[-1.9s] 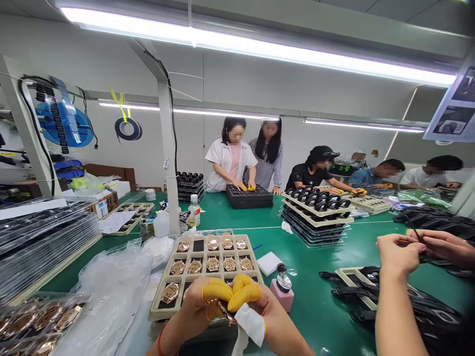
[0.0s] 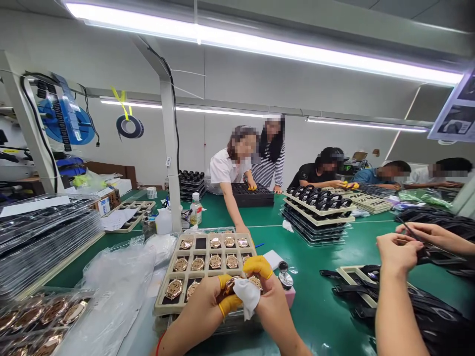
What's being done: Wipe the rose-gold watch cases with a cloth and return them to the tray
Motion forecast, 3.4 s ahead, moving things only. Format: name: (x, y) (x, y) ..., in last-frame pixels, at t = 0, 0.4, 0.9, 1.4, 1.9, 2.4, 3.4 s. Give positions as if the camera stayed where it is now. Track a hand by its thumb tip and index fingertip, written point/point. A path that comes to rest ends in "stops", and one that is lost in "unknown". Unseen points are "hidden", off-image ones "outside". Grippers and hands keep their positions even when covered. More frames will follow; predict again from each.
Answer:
white wiping cloth: (248, 296) (246, 296) (248, 294) (247, 280) (244, 284) (237, 305) (257, 285)
rose-gold watch case: (229, 287) (229, 285) (238, 289) (231, 276) (232, 288) (242, 288) (240, 286)
left hand: (247, 298)/(251, 295) (233, 292)/(239, 286) (233, 286)/(238, 282) (238, 286)/(239, 274) (233, 278)/(235, 280) (229, 286)/(240, 282) (233, 288)/(242, 280)
right hand: (236, 286)/(241, 273) (237, 285)/(226, 278) (243, 268)/(229, 265) (241, 272)/(233, 263) (237, 270)/(231, 269) (227, 294)/(226, 285) (249, 273)/(240, 272)

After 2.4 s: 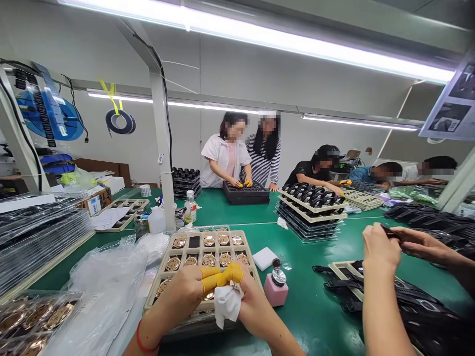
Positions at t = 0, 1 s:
white wiping cloth: (227, 303) (248, 283)
right hand: (218, 292)/(217, 283) (240, 271)/(231, 269)

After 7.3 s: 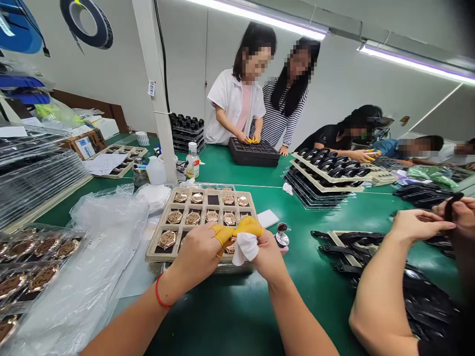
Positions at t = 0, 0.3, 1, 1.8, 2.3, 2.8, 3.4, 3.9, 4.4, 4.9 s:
white wiping cloth: (246, 247) (240, 249) (251, 247) (241, 257) (249, 255) (254, 261) (245, 263) (249, 257) (251, 246) (253, 250)
rose-gold watch case: (231, 242) (229, 245) (234, 235) (233, 248) (237, 238) (241, 243) (234, 243) (224, 228) (234, 239) (237, 244)
left hand: (219, 240)/(225, 247) (222, 239)/(225, 249) (236, 244)/(241, 233) (229, 248)/(238, 246) (238, 245)/(240, 240) (243, 247)/(246, 246) (232, 239)/(239, 251) (232, 237)/(226, 226) (229, 245)/(233, 236) (226, 243)/(238, 240)
right hand: (236, 236)/(233, 237) (229, 239)/(234, 235) (244, 236)/(231, 225) (226, 255)/(227, 242) (231, 250)/(234, 237) (252, 244)/(240, 238) (240, 245)/(227, 237) (242, 242)/(239, 233) (238, 238)/(232, 230) (242, 236)/(239, 235)

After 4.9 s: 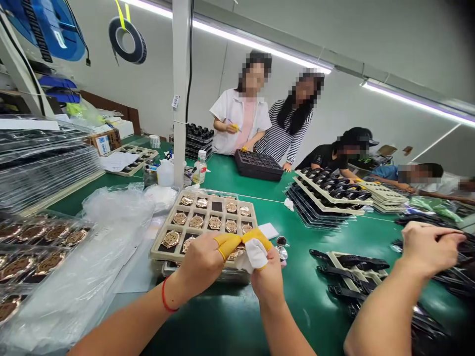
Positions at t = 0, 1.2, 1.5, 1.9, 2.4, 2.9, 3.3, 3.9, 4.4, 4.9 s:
white wiping cloth: (254, 255) (252, 265) (251, 256) (262, 278) (284, 239) (308, 242) (317, 244) (309, 241) (258, 245) (273, 231)
rose-gold watch case: (239, 248) (239, 257) (233, 244) (236, 271) (216, 207) (223, 203) stops
rose-gold watch case: (232, 208) (232, 208) (232, 208) (232, 208) (232, 208) (232, 208) (232, 205) (265, 230) (246, 244) (240, 238)
left hand: (229, 246)/(241, 244) (235, 254)/(245, 251) (245, 250)/(245, 243) (236, 266)/(249, 265) (221, 209)/(224, 201) (230, 206)/(226, 203) (237, 206)/(234, 202) (278, 241)/(273, 236) (252, 243)/(245, 253) (245, 243)/(247, 238)
right hand: (245, 240)/(242, 239) (237, 260)/(240, 241) (242, 250)/(247, 234) (256, 260)/(252, 257) (282, 224)/(277, 223) (312, 225)/(303, 226) (320, 229)/(313, 225) (304, 235)/(298, 227) (253, 239)/(251, 235) (260, 228)/(259, 226)

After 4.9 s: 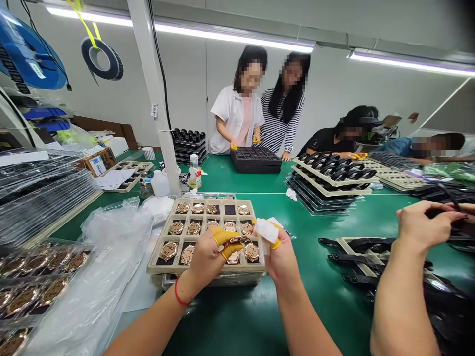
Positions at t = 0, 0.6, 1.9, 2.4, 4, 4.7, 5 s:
white wiping cloth: (266, 230) (245, 243) (236, 268) (250, 264) hidden (236, 270) (254, 243)
rose-gold watch case: (235, 241) (234, 249) (228, 255) (231, 251) (235, 253) (237, 246) (232, 252)
left hand: (240, 246)/(241, 241) (234, 251)/(238, 252) (226, 255)/(239, 252) (238, 257)/(241, 254) (231, 243)/(238, 249) (236, 241)/(241, 252) (228, 239)/(229, 253)
right hand: (252, 229)/(251, 226) (237, 241)/(234, 232) (227, 269)/(228, 255) (241, 264)/(234, 260) unknown

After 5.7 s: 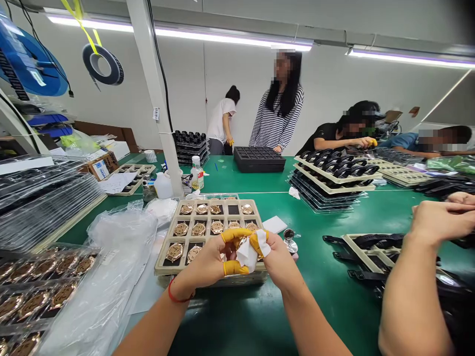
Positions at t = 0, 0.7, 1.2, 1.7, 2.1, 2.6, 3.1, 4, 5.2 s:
white wiping cloth: (250, 252) (253, 262) (247, 264) (306, 229) (314, 234) (319, 236) (315, 236) (254, 249) (262, 246)
rose-gold watch case: (236, 247) (237, 252) (233, 258) (227, 215) (229, 214) (231, 212) stops
rose-gold watch case: (247, 209) (247, 209) (247, 209) (247, 209) (247, 209) (247, 209) (247, 209) (240, 243) (248, 247)
left hand: (252, 268)/(253, 234) (245, 266)/(244, 238) (242, 268)/(242, 260) (235, 205)/(233, 205) (226, 204)/(222, 200) (239, 210)/(237, 205) (249, 211)/(246, 206) (250, 251)/(254, 246) (261, 256)/(263, 252)
right hand: (251, 233)/(239, 242) (242, 249)/(237, 246) (238, 253)/(237, 259) (313, 214)/(308, 214) (318, 222)/(314, 216) (322, 221)/(317, 214) (313, 219)/(309, 213) (246, 242)/(240, 235) (255, 232)/(247, 231)

